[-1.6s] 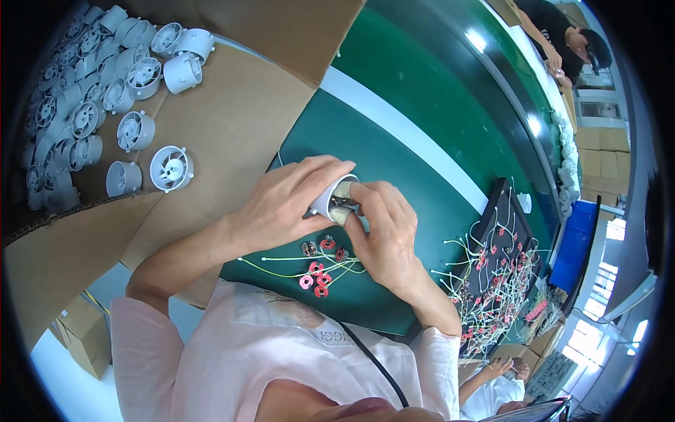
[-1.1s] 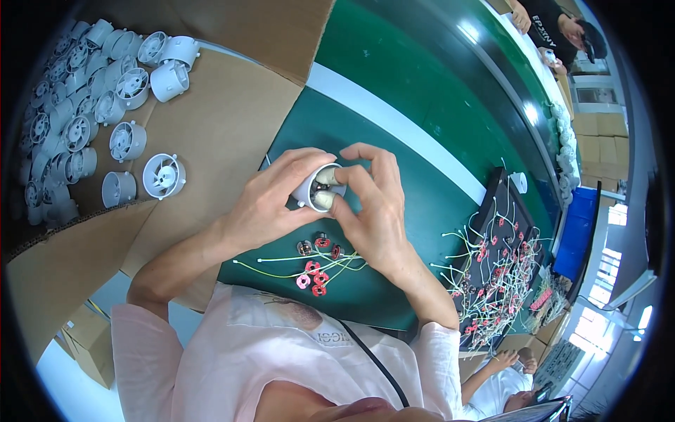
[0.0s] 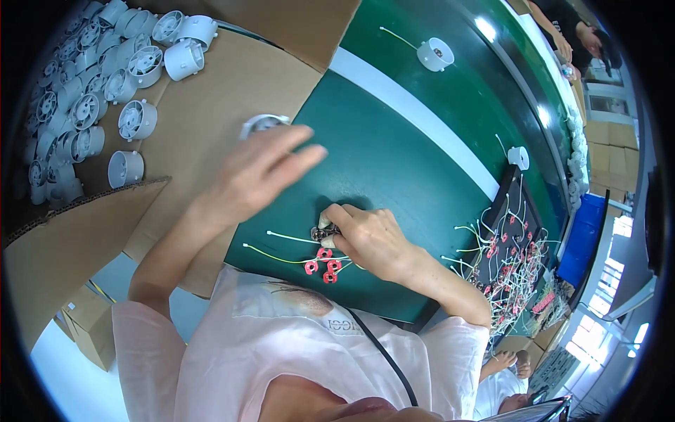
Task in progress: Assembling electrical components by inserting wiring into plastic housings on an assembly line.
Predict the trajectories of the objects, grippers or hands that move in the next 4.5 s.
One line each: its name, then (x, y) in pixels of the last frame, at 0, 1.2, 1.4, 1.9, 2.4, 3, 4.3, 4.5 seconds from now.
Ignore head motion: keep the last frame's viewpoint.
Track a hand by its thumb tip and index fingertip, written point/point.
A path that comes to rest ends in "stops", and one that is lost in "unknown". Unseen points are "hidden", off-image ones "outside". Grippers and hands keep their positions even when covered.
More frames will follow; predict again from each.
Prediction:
white plastic fan housing: (264, 129) (344, 164) (335, 157) (343, 155) (345, 154) (346, 166) (351, 166) (346, 159)
motor coil with wire lead: (330, 229) (445, 190) (469, 192) (425, 172) (423, 165) (414, 201) (358, 165) (353, 156)
left hand: (286, 168)/(311, 149) (344, 195)/(359, 133) (342, 192)/(353, 126) (342, 191)/(353, 124) (347, 190)/(355, 127) (340, 189)/(355, 136) (347, 189)/(363, 138) (345, 181)/(359, 131)
right hand: (335, 235)/(334, 219) (439, 198)/(432, 162) (470, 209)/(446, 160) (441, 187)/(415, 149) (436, 182)/(416, 147) (407, 211)/(400, 186) (368, 172)/(370, 152) (354, 167)/(362, 148)

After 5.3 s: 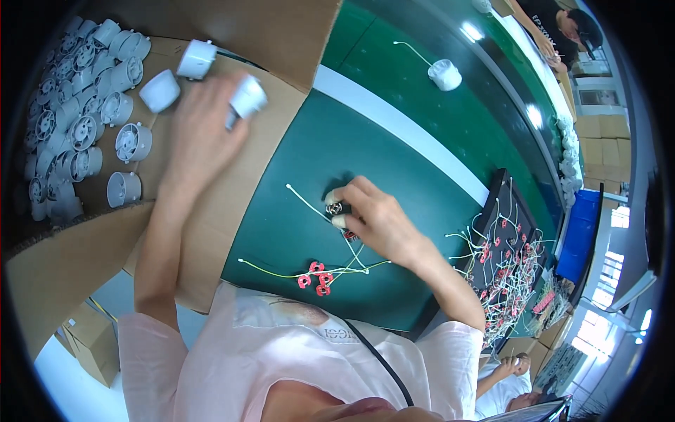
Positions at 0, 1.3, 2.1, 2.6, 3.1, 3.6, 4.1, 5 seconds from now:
white plastic fan housing: hidden (339, 171) (326, 187) (323, 186) (334, 193) (342, 193) (341, 185) (401, 72)
white plastic fan housing: (247, 97) (240, 140) (240, 140) (240, 140) (240, 140) (240, 140) (240, 140) (296, 153)
white plastic fan housing: (196, 59) (210, 69) stops
white plastic fan housing: (159, 91) (161, 115) stops
motor coil with wire lead: (335, 208) (468, 179) (423, 171) (378, 232) (365, 188) (350, 196) (344, 186) hidden
left hand: (241, 114)/(238, 72) (344, 198)/(356, 138) (323, 227)/(349, 169) (321, 222)/(343, 171) (326, 231)/(353, 177) (338, 217)/(360, 164) (337, 208)/(352, 159) (287, 176)/(301, 126)
right hand: (351, 209)/(342, 190) (464, 189)/(471, 155) (415, 189)/(426, 153) (383, 234)/(383, 213) (367, 206)/(361, 181) (358, 206)/(358, 187) (359, 188)/(360, 173) (358, 248)/(348, 231)

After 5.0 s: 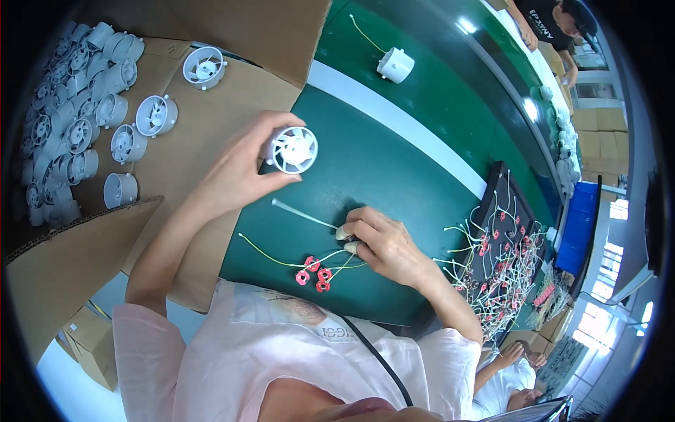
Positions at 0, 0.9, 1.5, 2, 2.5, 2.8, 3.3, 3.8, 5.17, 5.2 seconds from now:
white plastic fan housing: (291, 149) (332, 180) (333, 181) (332, 179) (338, 178) (339, 178) (334, 177) (393, 106) (372, 40) (372, 40)
white plastic fan housing: (205, 68) (205, 68) (205, 68) (205, 68) (205, 68) (205, 68) (205, 68) (205, 68) (306, 149) (304, 147)
motor coil with wire lead: (349, 238) (462, 179) (427, 161) (412, 148) (389, 166) (354, 182) (340, 176) hidden (374, 38) (374, 38)
left hand: (283, 172)/(296, 121) (326, 205)/(352, 174) (322, 205)/(348, 158) (320, 210)/(345, 158) (333, 209)/(349, 152) (335, 206)/(348, 145) (333, 203)/(343, 151) (288, 123)/(274, 68) (298, 165)/(315, 121) (298, 166)/(313, 120)
right hand: (356, 243)/(346, 226) (472, 191)/(451, 161) (442, 178)/(412, 141) (414, 165)/(396, 137) (378, 179)/(385, 146) (359, 194)/(360, 170) (354, 185)/(354, 167) (400, 115)/(402, 107) (352, 202)/(341, 178) (353, 200)/(342, 177)

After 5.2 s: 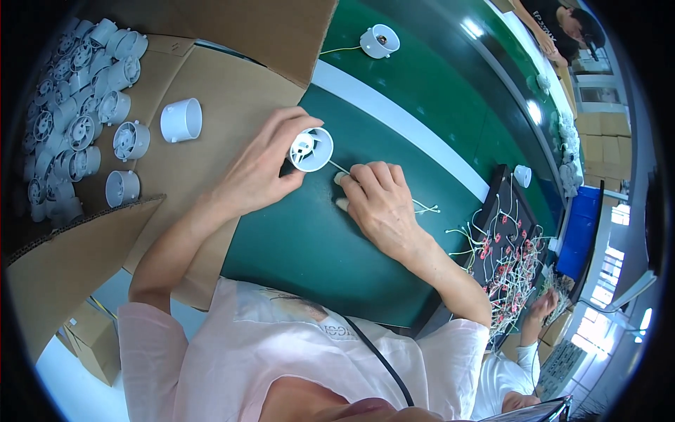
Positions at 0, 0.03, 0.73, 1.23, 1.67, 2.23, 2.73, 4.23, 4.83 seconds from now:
white plastic fan housing: (310, 149) (308, 148) (311, 163) (312, 192) (315, 199) (309, 213) (318, 200) (328, 167) (441, 80)
white plastic fan housing: (181, 120) (181, 120) (181, 120) (181, 120) (181, 120) (181, 120) (181, 120) (181, 120) (228, 120)
motor coil with wire lead: hidden hidden (451, 167) (432, 161) (379, 141) (352, 164) (332, 167) (334, 167) (441, 81)
left hand: (301, 165)/(320, 121) (301, 165)/(318, 120) (312, 191)/(325, 134) (309, 229)/(331, 167) (308, 238)/(338, 183) (299, 250)/(338, 197) (306, 236)/(343, 188) (331, 193)/(341, 137) (226, 141)/(230, 97)
right hand: (354, 203)/(345, 179) (356, 200)/(346, 177) (442, 176)/(447, 147) (458, 173)/(434, 128) (407, 149)/(383, 115) (385, 169)/(364, 139) (339, 189)/(335, 154) (342, 172)/(340, 148) (401, 179)/(405, 161)

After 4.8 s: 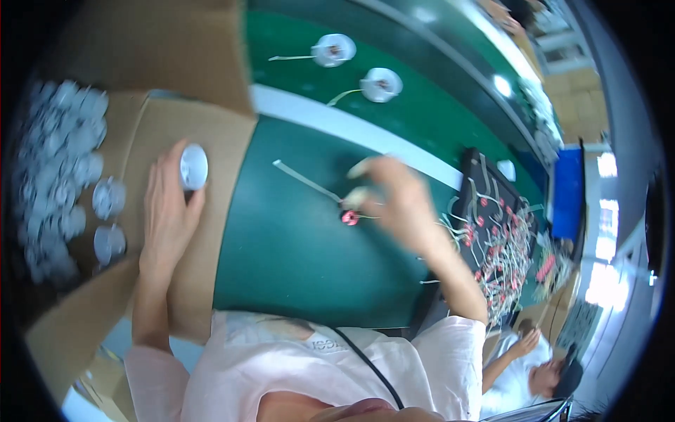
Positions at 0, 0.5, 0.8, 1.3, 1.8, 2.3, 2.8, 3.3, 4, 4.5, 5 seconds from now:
white plastic fan housing: (191, 167) (257, 186) (290, 190) (299, 198) (297, 195) (301, 192) (307, 205) (303, 201) (348, 94) (314, 74) hidden
motor coil with wire lead: (345, 204) (349, 178) (418, 170) (405, 216) (384, 198) (387, 195) (320, 208) (308, 202) (353, 90) hidden hidden
left hand: (195, 184)/(189, 144) (254, 203)/(255, 157) (282, 208)/(296, 161) (305, 227)/(313, 176) (308, 225)/(303, 165) (306, 222)/(307, 167) (313, 228)/(312, 175) (308, 218)/(311, 173) (249, 204)/(222, 162) (235, 215)/(219, 181) (246, 228)/(239, 210)
right hand: (366, 188)/(366, 170) (348, 187)/(347, 176) (413, 184)/(409, 157) (400, 225)/(395, 202) (381, 209)/(375, 182) (381, 207)/(376, 183) (334, 213)/(326, 192) (328, 207)/(318, 189) (359, 100)/(354, 89) (145, 184)/(121, 181) (100, 280)/(96, 280)

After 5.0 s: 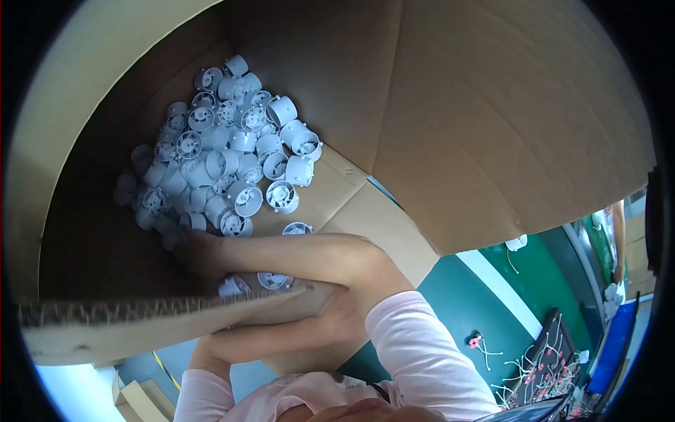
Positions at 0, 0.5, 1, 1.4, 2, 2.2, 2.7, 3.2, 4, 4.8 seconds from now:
bunch of white plastic fan housings: (232, 153) (274, 173) (239, 144) (276, 145) (333, 225) (331, 228) (378, 243) stops
white plastic fan housing: hidden hidden hidden hidden (452, 265) (450, 277) (486, 328) (486, 328) (486, 328) (472, 331)
tangled bunch of wired motor coils: (548, 380) (548, 380) (548, 380) (548, 380) (548, 380) (548, 380) (548, 380) (548, 380) (560, 410) (568, 410)
left hand: (372, 315)/(373, 298) (378, 316)/(388, 281) (375, 311)/(380, 284) (370, 320)/(379, 301) (372, 328)/(395, 320) (384, 342)/(407, 337) (391, 329)/(414, 322) (379, 317)/(399, 314) (420, 333)/(462, 317) (442, 329)/(472, 316)
right hand: (198, 272)/(193, 268) (261, 238)/(250, 231) (180, 207)/(165, 195) (206, 176)/(196, 161) (311, 198)/(308, 175) (315, 199)/(317, 181) (525, 355)/(551, 343) (531, 418)/outside (537, 420)/outside (543, 416)/(557, 405)

